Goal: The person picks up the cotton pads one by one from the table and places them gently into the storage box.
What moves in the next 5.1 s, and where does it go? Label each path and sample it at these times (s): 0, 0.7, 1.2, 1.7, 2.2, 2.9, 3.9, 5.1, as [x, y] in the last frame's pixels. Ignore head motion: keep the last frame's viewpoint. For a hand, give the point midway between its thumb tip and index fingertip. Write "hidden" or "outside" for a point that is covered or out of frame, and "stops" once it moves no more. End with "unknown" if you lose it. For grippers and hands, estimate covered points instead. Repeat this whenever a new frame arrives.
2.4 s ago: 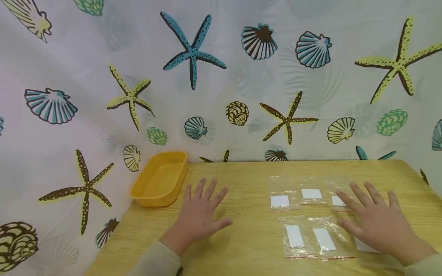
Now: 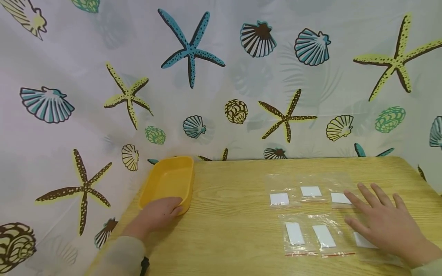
yellow plastic storage box: [168, 183] [185, 189] [212, 198] [237, 207] [241, 213] stops
left hand: [174, 202] [194, 212] [217, 225] [240, 238] [220, 194] [207, 190] stops

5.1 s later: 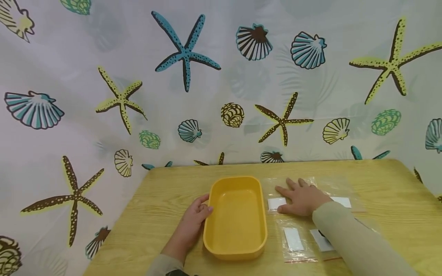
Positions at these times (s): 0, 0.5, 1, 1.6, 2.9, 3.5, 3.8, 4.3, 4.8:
cotton pad in clear zip bag: [277, 203] [277, 203] [277, 199] [281, 199] [279, 202] [270, 191] [254, 202] [235, 218] [234, 237]
right hand: [260, 191] [259, 191] [260, 190] [265, 186] [264, 189] [257, 181] [243, 188] [231, 195] [233, 196]

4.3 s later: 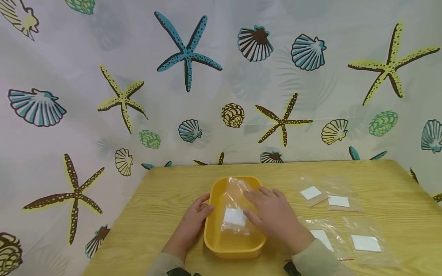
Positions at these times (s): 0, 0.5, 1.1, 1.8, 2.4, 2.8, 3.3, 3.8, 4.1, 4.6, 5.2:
cotton pad in clear zip bag: [235, 217] [235, 236] stops
right hand: [231, 194] [234, 195] [240, 192] [252, 184] [267, 179] [287, 177] [309, 175] [312, 180] [310, 185] [309, 191] [309, 189]

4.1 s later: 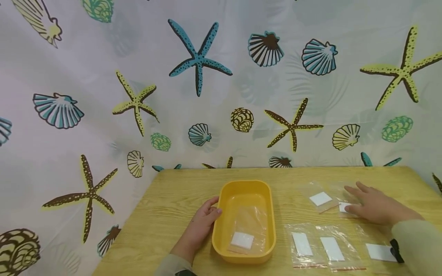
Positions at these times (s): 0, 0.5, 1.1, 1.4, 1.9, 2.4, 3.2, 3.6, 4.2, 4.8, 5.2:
cotton pad in clear zip bag: [347, 208] [347, 208] [347, 208] [349, 203] [352, 203] [352, 204] [323, 202] [301, 204] [269, 209] [247, 209] [249, 233]
right hand: [320, 191] [319, 198] [319, 195] [321, 194] [326, 193] [328, 193] [301, 187] [282, 189] [252, 191] [235, 193] [234, 198]

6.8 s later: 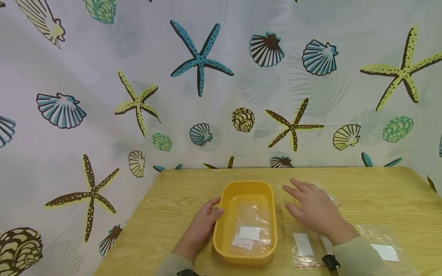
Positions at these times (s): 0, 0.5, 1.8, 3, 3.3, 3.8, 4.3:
cotton pad in clear zip bag: [319, 199] [319, 199] [319, 199] [317, 199] [316, 196] [314, 192] [301, 188]
right hand: [266, 190] [280, 189] [292, 190] [290, 194] [292, 191] [292, 188] [282, 185]

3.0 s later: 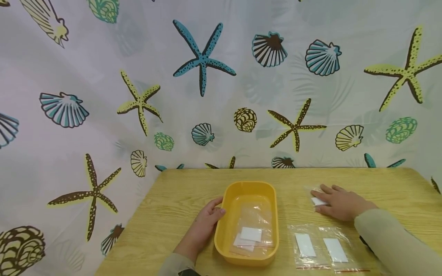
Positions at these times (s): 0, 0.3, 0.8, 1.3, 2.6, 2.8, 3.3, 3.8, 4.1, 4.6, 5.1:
cotton pad in clear zip bag: [319, 200] [318, 197] [316, 193] [304, 189] [260, 200] [255, 206] [252, 221] stops
right hand: [292, 194] [294, 192] [294, 189] [284, 185] [244, 194] [239, 199] [240, 202] [243, 199] [244, 199] [255, 201] [269, 212]

